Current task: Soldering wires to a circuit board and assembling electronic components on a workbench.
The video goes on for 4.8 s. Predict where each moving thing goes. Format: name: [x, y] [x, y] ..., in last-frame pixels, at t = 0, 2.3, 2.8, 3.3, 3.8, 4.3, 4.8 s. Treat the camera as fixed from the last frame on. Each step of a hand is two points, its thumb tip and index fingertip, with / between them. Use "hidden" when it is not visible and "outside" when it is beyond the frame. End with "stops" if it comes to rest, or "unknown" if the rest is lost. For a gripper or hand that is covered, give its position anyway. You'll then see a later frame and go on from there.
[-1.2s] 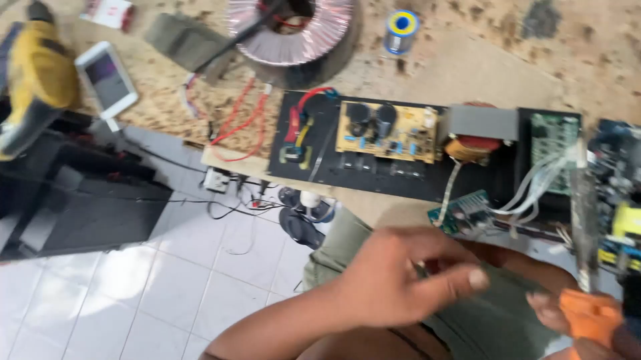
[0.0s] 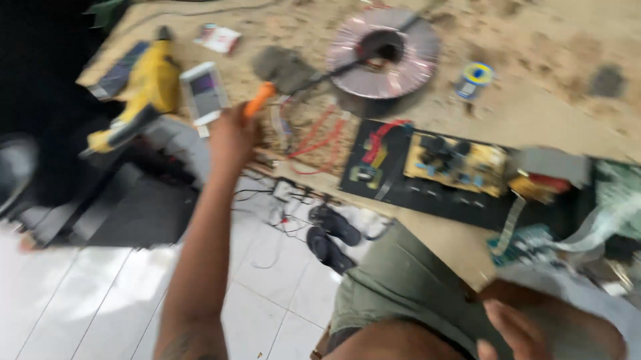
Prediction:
orange-handled soldering iron: [264, 93] hidden hidden [256, 120] stops
yellow box of screws: hidden outside outside [505, 356] outside outside outside
right hand: [482, 336]/[492, 308] outside outside outside outside outside outside

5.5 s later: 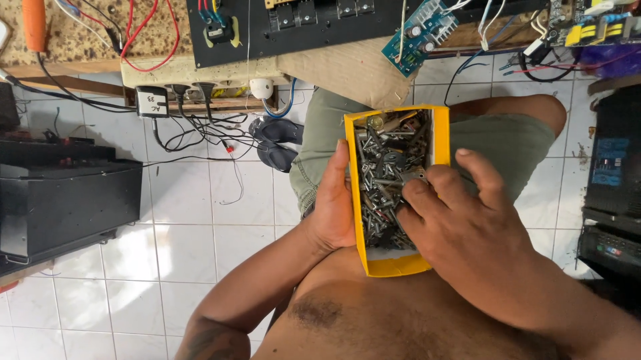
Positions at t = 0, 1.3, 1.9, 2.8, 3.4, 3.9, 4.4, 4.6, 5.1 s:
yellow box of screws: [398, 190] [394, 187] [393, 185] [368, 177] [363, 176] stops
small brass standoff: hidden [402, 236] [490, 188] outside hidden hidden hidden hidden hidden
left hand: [341, 145]/[412, 154] [340, 143]/[408, 151] [341, 140]/[415, 145] [322, 139]/[399, 143] [320, 141]/[388, 142] [321, 140]/[384, 141] [320, 139]/[381, 144] stops
right hand: [420, 200]/[419, 213] [402, 223]/[414, 227] [493, 185]/[491, 186] outside outside [422, 1]/outside outside/[443, 1] outside [407, 0]/[447, 4]

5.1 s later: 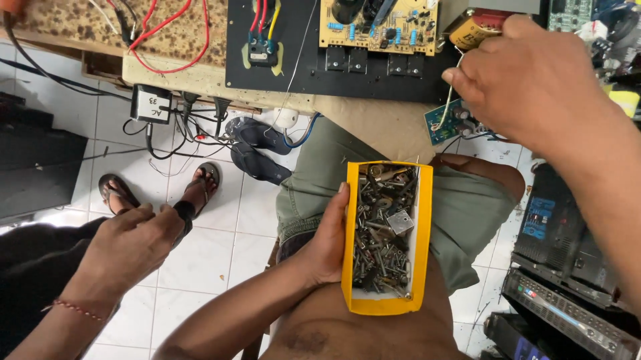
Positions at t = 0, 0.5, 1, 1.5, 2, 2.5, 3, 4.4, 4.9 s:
yellow box of screws: [388, 237] [399, 242] [412, 242] [542, 275] outside outside outside stops
small blue circuit board: [451, 121] [451, 121] [451, 121] [451, 121] [451, 121] [461, 128] [469, 124] [456, 128] [448, 128]
left hand: [344, 186]/[399, 199] [347, 186]/[402, 195] [348, 182]/[408, 193] [379, 187]/[463, 192] [476, 164]/[458, 113] [458, 140]/[448, 107] [454, 129]/[449, 103] [450, 127]/[445, 109] [446, 128]/[444, 109]
right hand: [454, 72]/[487, 86] [471, 82]/[492, 86] [456, 74]/[490, 89] [485, 303]/[462, 223] outside outside [522, 89]/[534, 48] [488, 82]/[482, 98] [489, 81]/[480, 101]

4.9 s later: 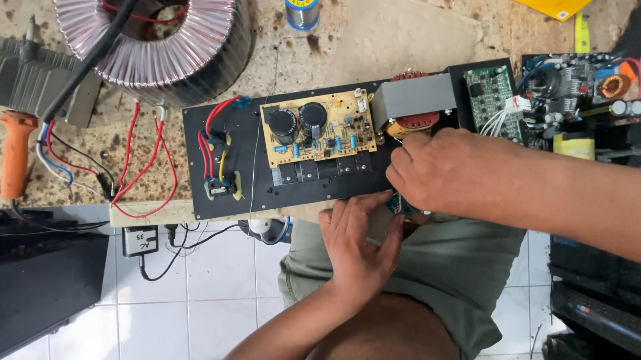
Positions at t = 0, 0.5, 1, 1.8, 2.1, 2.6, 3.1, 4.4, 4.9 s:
small blue circuit board: [405, 205] [405, 206] [402, 207] [414, 193] [403, 202] [396, 208] [399, 206] [403, 179] [404, 165]
left hand: [396, 214]/[388, 200] [393, 215]/[388, 197] [381, 214]/[387, 200] [381, 216]/[388, 198] [381, 216]/[387, 198] [383, 214]/[387, 199] [387, 220]/[388, 202] [403, 204]/[405, 175] [395, 193]/[395, 148]
right hand: [431, 156]/[428, 176] [427, 166]/[422, 173] [423, 162]/[425, 173] [438, 158]/[424, 151] [426, 150]/[432, 168] [425, 176]/[416, 180] [419, 155]/[436, 173] [429, 200]/[450, 179] [436, 188]/[456, 174]

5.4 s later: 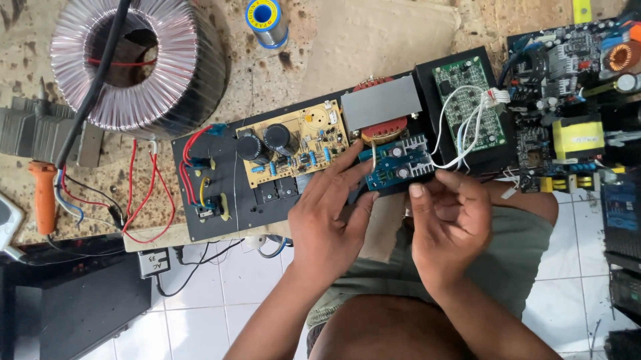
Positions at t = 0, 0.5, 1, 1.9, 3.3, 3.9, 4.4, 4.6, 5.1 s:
small blue circuit board: [397, 162] [395, 162] [397, 166] [421, 154] [427, 161] [420, 160] [416, 155] [414, 156] [405, 159]
left hand: [374, 188]/[372, 162] [373, 189]/[370, 166] [366, 165]/[361, 165] [351, 167]/[353, 145] [364, 169]/[365, 161] [358, 164]/[371, 149] [371, 169]/[375, 156] [372, 170]/[374, 157] [361, 171]/[364, 155]
right hand: [423, 189]/[444, 175] [395, 180]/[406, 161] [404, 181]/[409, 166] [424, 186]/[443, 155] [432, 193]/[445, 170] [428, 187]/[431, 170] [423, 180]/[424, 166] [423, 172]/[421, 166] [412, 168]/[411, 168]

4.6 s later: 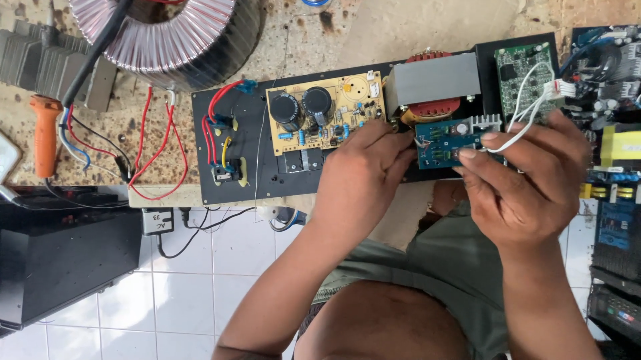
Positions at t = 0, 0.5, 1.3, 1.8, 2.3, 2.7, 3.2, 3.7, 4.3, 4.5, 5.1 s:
small blue circuit board: [458, 142] [450, 143] [438, 144] stops
left hand: [410, 151]/[414, 138] [400, 151]/[404, 134] [420, 181]/[411, 126] [413, 171]/[408, 121] [413, 167]/[406, 119] [415, 168]/[406, 119] [414, 169]/[406, 118] [415, 166]/[391, 159] [417, 163]/[434, 167] [415, 163]/[434, 170] [415, 163]/[436, 164]
right hand: [464, 160]/[466, 153] [456, 154]/[455, 154] [460, 148]/[475, 140] [449, 163]/[468, 150] [449, 167]/[472, 155] [450, 167]/[472, 149] [450, 164]/[459, 150] [446, 170]/[459, 145] [449, 169]/[457, 145] [439, 178]/[457, 143] [449, 172]/[453, 142]

